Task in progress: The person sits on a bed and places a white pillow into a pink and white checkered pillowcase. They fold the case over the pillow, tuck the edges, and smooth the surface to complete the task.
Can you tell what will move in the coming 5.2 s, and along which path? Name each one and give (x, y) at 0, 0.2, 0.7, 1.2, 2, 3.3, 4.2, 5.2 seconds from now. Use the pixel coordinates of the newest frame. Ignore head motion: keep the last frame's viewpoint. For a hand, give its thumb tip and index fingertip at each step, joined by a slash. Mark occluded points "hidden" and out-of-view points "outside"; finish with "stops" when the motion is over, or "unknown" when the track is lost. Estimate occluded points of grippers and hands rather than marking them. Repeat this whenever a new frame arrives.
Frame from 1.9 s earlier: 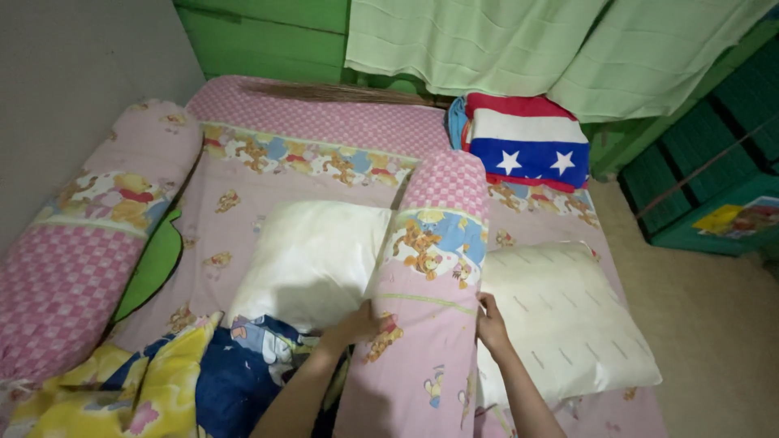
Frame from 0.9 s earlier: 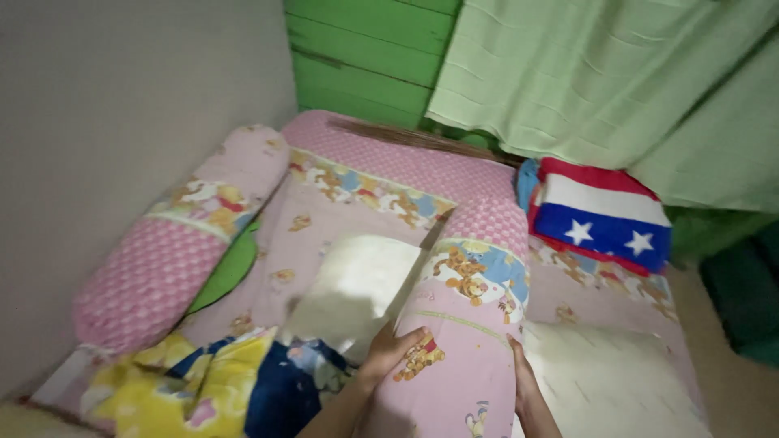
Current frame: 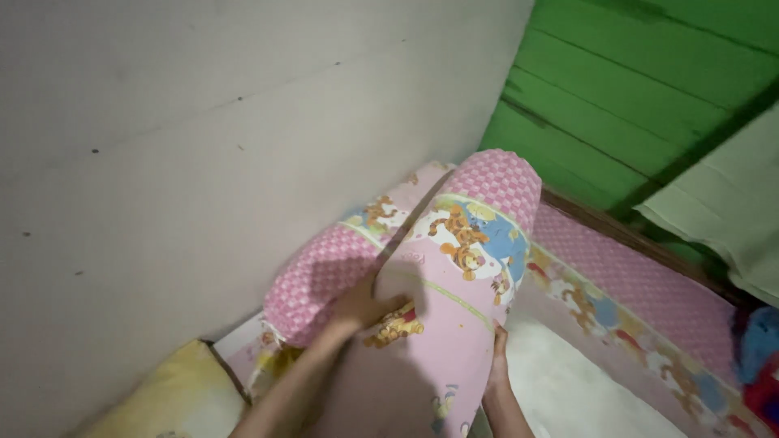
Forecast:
pink cartoon-print bolster: (436, 314) (388, 258) (339, 200) (324, 203) (335, 211) (419, 355) stops
left hand: (415, 299)/(390, 270) (386, 249)/(366, 231) (355, 235)/(346, 207) (296, 272)/(279, 249) (281, 288)/(252, 294) outside/(531, 437) outside outside
right hand: (506, 360)/(488, 356) (468, 312)/(453, 311) (409, 239)/(395, 242) (383, 236)/(397, 249) (385, 241)/(392, 252) outside outside outside

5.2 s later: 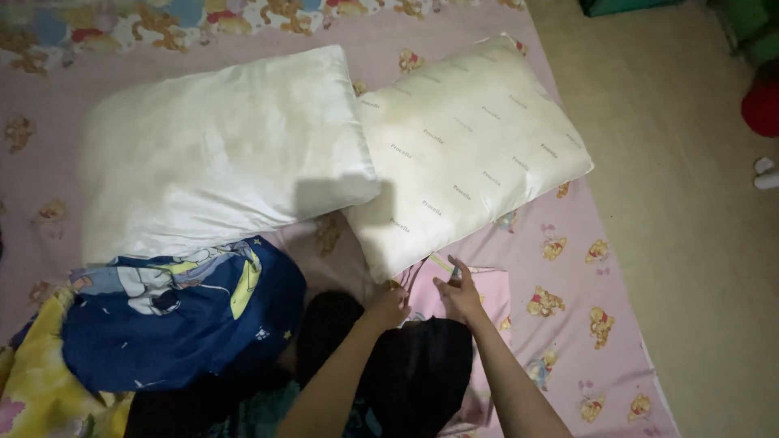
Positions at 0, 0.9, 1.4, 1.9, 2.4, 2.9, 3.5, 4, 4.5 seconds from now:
pink checkered pillowcase: (438, 296) (431, 304) (473, 248) (408, 262) (313, 294) (340, 302) (263, 259) (284, 289) (287, 287)
left hand: (409, 310)/(406, 300) (422, 300)/(417, 278) (443, 282)/(440, 270) (363, 252)/(368, 243) (236, 260)/(244, 251) (291, 275)/(296, 272) (23, 196)/(32, 178) (275, 235)/(276, 231) (253, 287)/(221, 231)
right hand: (428, 279)/(450, 261) (447, 281)/(441, 283) (529, 204)/(514, 223) (507, 184)/(486, 176) (459, 175)/(437, 190) (408, 204)/(386, 224) (480, 186)/(464, 203) (296, 275)/(297, 202) (321, 273)/(292, 253)

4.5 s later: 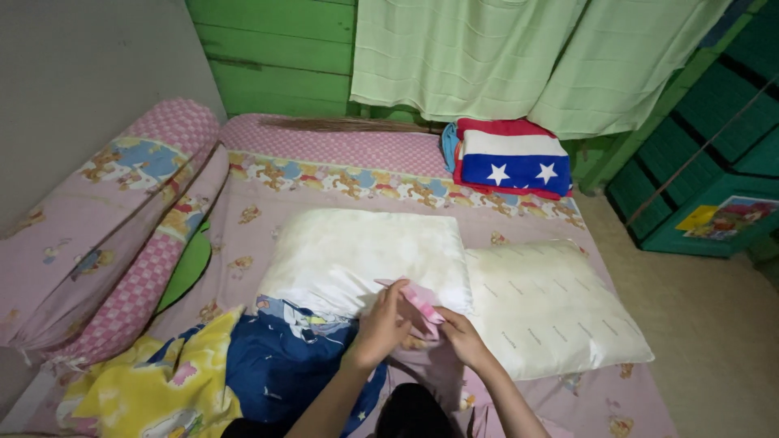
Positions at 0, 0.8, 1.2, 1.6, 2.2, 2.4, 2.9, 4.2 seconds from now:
pink checkered pillowcase: (422, 328) (429, 332) (449, 337) (460, 337) (489, 341) (484, 341) (450, 354) (508, 248)
left hand: (405, 320)/(404, 279) (408, 276)/(407, 273) (437, 338)/(447, 328) (411, 315)/(394, 309) (462, 361)/(448, 314) (442, 339)/(439, 338) (414, 296)/(417, 295) (464, 171)/(468, 159)
right hand: (444, 328)/(427, 311) (486, 304)/(479, 291) (486, 295)/(478, 295) (513, 291)/(502, 290) (564, 309)/(527, 288) (530, 318)/(539, 291) (528, 331)/(538, 307) (653, 208)/(657, 189)

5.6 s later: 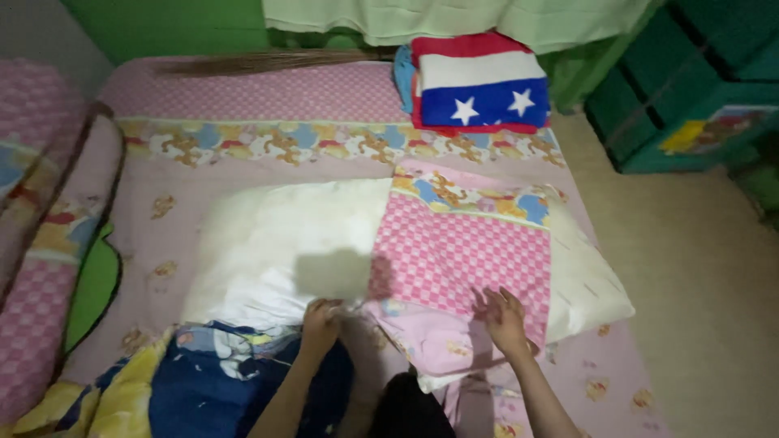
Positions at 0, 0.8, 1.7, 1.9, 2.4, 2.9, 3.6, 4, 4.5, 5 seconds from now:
plain white satin pillow: (298, 249) (300, 248) (205, 276) (195, 288) (288, 323) (420, 377) (433, 415) (431, 406) (450, 395) (444, 402)
left hand: (336, 317)/(341, 304) (279, 299)/(300, 310) (171, 272)/(181, 300) (141, 283)/(175, 292) (82, 335)/(138, 300) (320, 344)/(323, 334) (348, 391)/(346, 383) (371, 398)/(365, 375) (386, 393)/(386, 376) (384, 352)/(387, 333)
right hand: (486, 309)/(485, 294) (348, 267)/(340, 255) (329, 278)/(323, 267) (327, 289)/(321, 284) (394, 304)/(396, 293) (508, 353)/(510, 340) (504, 410)/(530, 384) (473, 360)/(481, 321) (472, 336)/(492, 322) (455, 372)/(452, 360)

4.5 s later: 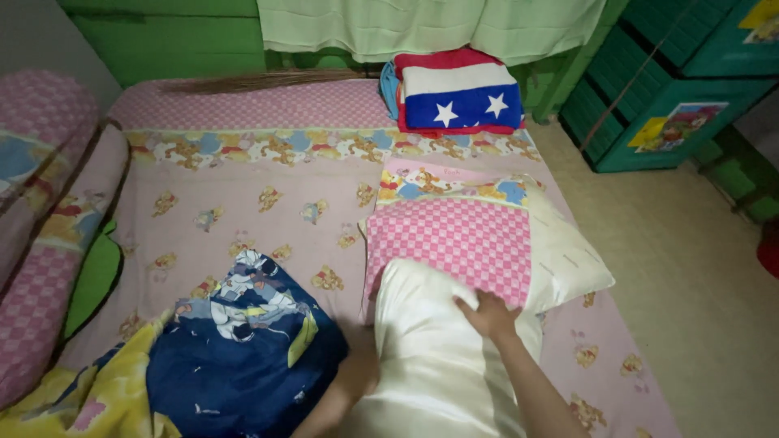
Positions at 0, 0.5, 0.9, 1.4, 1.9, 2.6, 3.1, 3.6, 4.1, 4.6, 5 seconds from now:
pink checkered pillowcase: (450, 241) (450, 241) (450, 241) (448, 236) (443, 230) (424, 213) (431, 224) (433, 229) (433, 231) (423, 247) (414, 253)
plain white satin pillow: (441, 365) (432, 363) (429, 360) (433, 345) (429, 339) (432, 336) (435, 328) (432, 325) (427, 312) stops
left hand: (379, 364)/(379, 350) (374, 314)/(377, 295) (433, 318)/(421, 308) (424, 326)/(422, 303) (445, 325)/(454, 309) (440, 304)/(444, 294) (400, 296)/(400, 279) (392, 303)/(394, 281) (356, 313)/(360, 300) (350, 368)/(352, 363) (346, 377)/(339, 381)
right hand: (455, 298)/(475, 289) (442, 332)/(438, 323) (439, 318)/(440, 312) (447, 299)/(452, 290) (426, 265)/(421, 268) (423, 271)/(414, 265) (478, 276)/(472, 262) (492, 276)/(510, 274) (501, 287)/(501, 285) (488, 272)/(492, 271) (486, 270)/(486, 273)

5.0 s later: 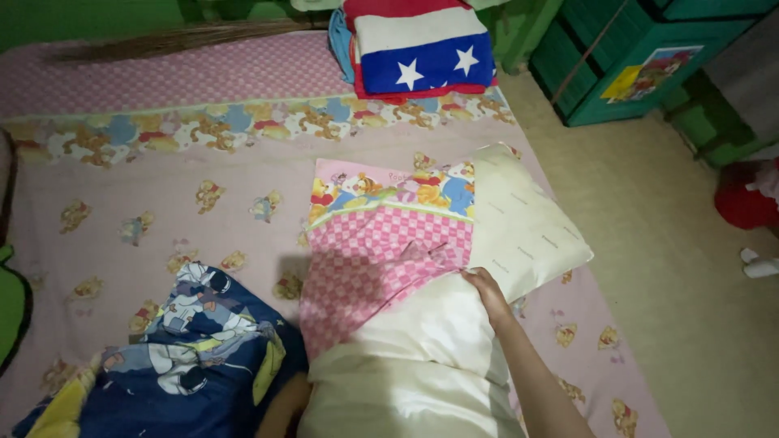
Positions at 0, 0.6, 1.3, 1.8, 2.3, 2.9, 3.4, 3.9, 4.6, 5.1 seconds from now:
pink checkered pillowcase: (383, 253) (384, 248) (385, 252) (388, 260) (396, 252) (399, 239) (397, 272) (396, 270) (393, 258) (392, 272)
plain white satin pillow: (408, 365) (412, 371) (406, 363) (408, 375) (406, 364) (403, 350) (399, 392) (394, 389) stops
left hand: (320, 386)/(313, 389) (416, 316)/(406, 284) (452, 317)/(444, 295) (434, 322)/(433, 307) (351, 324)/(301, 308) (313, 314)/(316, 329) (314, 373)/(318, 363) (313, 350)/(311, 321) (322, 315)/(316, 307) (309, 348)/(312, 344)
right hand: (466, 273)/(465, 273) (477, 290)/(473, 282) (473, 290)/(472, 279) (482, 327)/(482, 311) (494, 320)/(492, 310) (501, 307)/(504, 300) (491, 359)/(489, 349) (486, 339)/(495, 302) (471, 303)/(485, 292) (485, 323)/(478, 314)

